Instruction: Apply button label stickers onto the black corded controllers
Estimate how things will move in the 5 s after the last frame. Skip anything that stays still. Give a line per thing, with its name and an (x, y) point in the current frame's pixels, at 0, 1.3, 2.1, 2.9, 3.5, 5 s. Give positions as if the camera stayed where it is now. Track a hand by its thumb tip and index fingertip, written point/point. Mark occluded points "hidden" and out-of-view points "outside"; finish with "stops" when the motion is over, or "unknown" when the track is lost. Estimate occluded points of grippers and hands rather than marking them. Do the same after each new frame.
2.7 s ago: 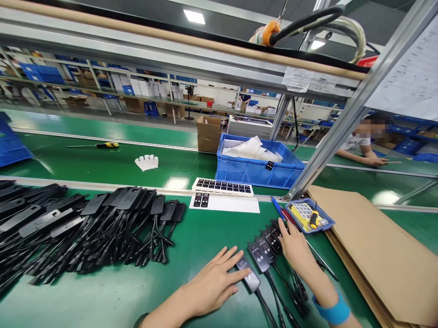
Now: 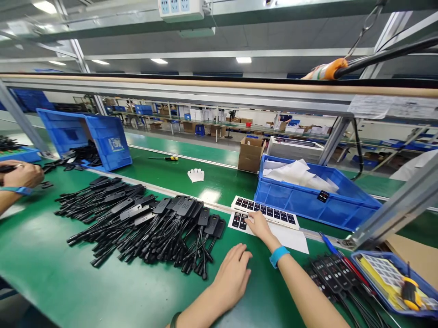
black corded controller: (203, 217) (236, 236) (275, 294) (276, 296) (275, 296) (346, 273)
black button label sticker: (244, 221) (288, 280) (280, 287) (282, 288) (279, 289) (347, 273)
left hand: (245, 273)/(252, 259) (238, 247)/(235, 232) (287, 320)/(279, 292) (286, 312)/(280, 293) (277, 302)/(277, 293) (270, 297)/(269, 267)
right hand: (246, 218)/(247, 216) (297, 275)/(293, 276) (281, 279)/(281, 282) (280, 279)/(282, 283) (274, 286)/(272, 272) (347, 278)/(341, 265)

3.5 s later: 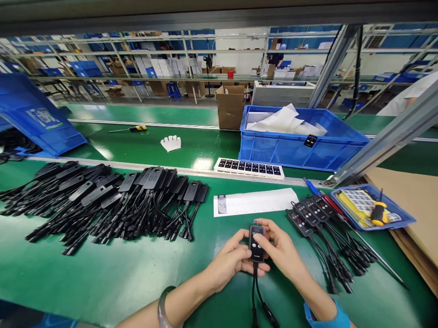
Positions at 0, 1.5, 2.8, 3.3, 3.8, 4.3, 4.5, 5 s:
black corded controller: (257, 243) (323, 210) hidden hidden hidden hidden hidden hidden
black corded controller: hidden hidden hidden (220, 207) (254, 239) stops
black button label sticker: (257, 243) (324, 211) hidden hidden hidden hidden hidden hidden
black button label sticker: (222, 204) (222, 204) (222, 208) (259, 222) (256, 238) (256, 239) stops
left hand: (256, 251)/(258, 242) (252, 245)/(252, 220) unknown
right hand: (255, 236)/(255, 224) (325, 215)/(320, 205) (230, 203)/(229, 206) (269, 218)/(268, 218) (261, 224)/(262, 227) stops

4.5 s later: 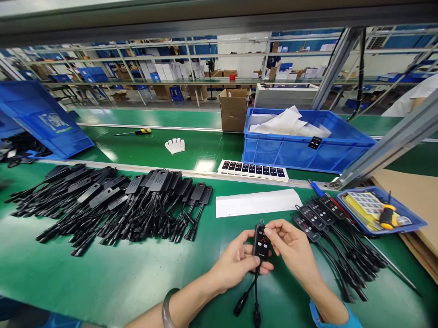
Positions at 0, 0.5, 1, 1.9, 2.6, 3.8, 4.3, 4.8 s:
black corded controller: (261, 243) (261, 244) (262, 247) (253, 229) (309, 210) hidden hidden hidden
black button label sticker: (262, 242) (263, 244) (263, 247) (253, 229) (308, 210) hidden hidden hidden
white sheet of black button stickers: (253, 169) (253, 169) (253, 169) (253, 169) (253, 169) (253, 169) (245, 169) (239, 276)
left hand: (268, 259)/(264, 239) (269, 258)/(263, 241) (268, 261)/(261, 243) (249, 230)/(252, 222) (256, 239)/(258, 230) unknown
right hand: (266, 229)/(265, 231) (265, 229)/(266, 233) (265, 228)/(268, 221) (252, 240)/(253, 215) (302, 202)/(293, 192) (269, 149)/(266, 154) (262, 170)/(261, 172) unknown

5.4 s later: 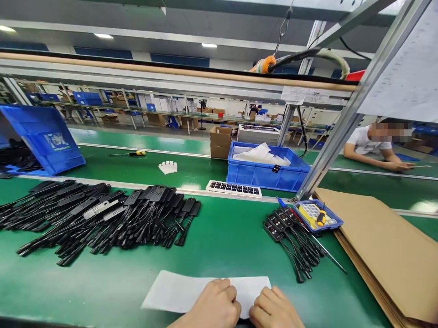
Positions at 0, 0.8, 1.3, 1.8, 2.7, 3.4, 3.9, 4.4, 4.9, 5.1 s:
white sheet of black button stickers: (207, 293) (212, 298) (213, 295) (217, 290) (216, 292) (215, 290) (218, 288) (220, 285) (223, 284) (224, 284)
left hand: (238, 309)/(230, 312) (238, 314)/(240, 318) (241, 310)/(243, 307) (252, 312)/(250, 307) (248, 309)/(253, 309) (236, 296)/(235, 303) (221, 293)/(224, 297) (210, 294)/(211, 301) (197, 299)/(197, 304) (192, 296)/(191, 309)
right hand: (253, 302)/(258, 317) (256, 316)/(253, 327) (265, 304)/(262, 316) (274, 309)/(268, 320) (271, 305)/(271, 316) (254, 299)/(250, 303) (238, 299)/(236, 304) (224, 296)/(223, 301) (222, 294)/(219, 303) (220, 295)/(218, 304)

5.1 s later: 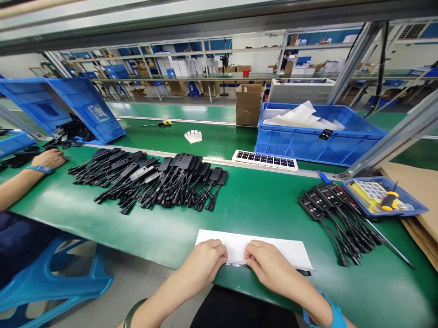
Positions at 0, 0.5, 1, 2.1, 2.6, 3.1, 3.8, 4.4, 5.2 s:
white sheet of black button stickers: (253, 251) (252, 246) (251, 244) (254, 244) (251, 241) (252, 242) (244, 240) (244, 237) (251, 234)
left hand: (223, 254)/(223, 264) (210, 250)/(207, 261) (202, 252)/(198, 260) (219, 238)/(211, 247) (209, 244)/(213, 256) (212, 244)/(208, 253) (209, 239)/(206, 242) (204, 237)/(206, 238) (204, 220)/(200, 225)
right hand: (249, 259)/(247, 265) (238, 251)/(237, 258) (238, 252)/(238, 258) (239, 240)/(239, 248) (238, 244)/(239, 251) (238, 245)/(237, 252) (262, 246)/(265, 252) (284, 237)/(282, 244) (316, 222)/(311, 223)

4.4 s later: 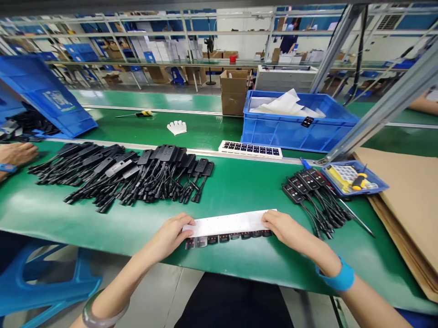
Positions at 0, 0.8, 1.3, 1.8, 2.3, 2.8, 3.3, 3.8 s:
black corded controller: hidden hidden hidden hidden hidden (230, 176) (252, 199) (252, 200)
black button label sticker: hidden (286, 216) (303, 198) (335, 170) (283, 177) (269, 176) (256, 197) (253, 199)
white sheet of black button stickers: (229, 225) (234, 221) (251, 200) (242, 150) (232, 151) stops
left hand: (190, 229)/(193, 230) (187, 212)/(184, 218) (211, 222)/(207, 183) (219, 175)/(210, 158) (199, 172)/(198, 167) (233, 181)/(231, 177) (257, 212)/(256, 197) (259, 212)/(258, 197)
right hand: (268, 222)/(266, 229) (295, 205)/(291, 207) (307, 190)/(304, 191) (351, 174)/(351, 174) (297, 176)/(295, 177) (279, 173)/(279, 174) (260, 185)/(262, 190) (256, 189)/(258, 192)

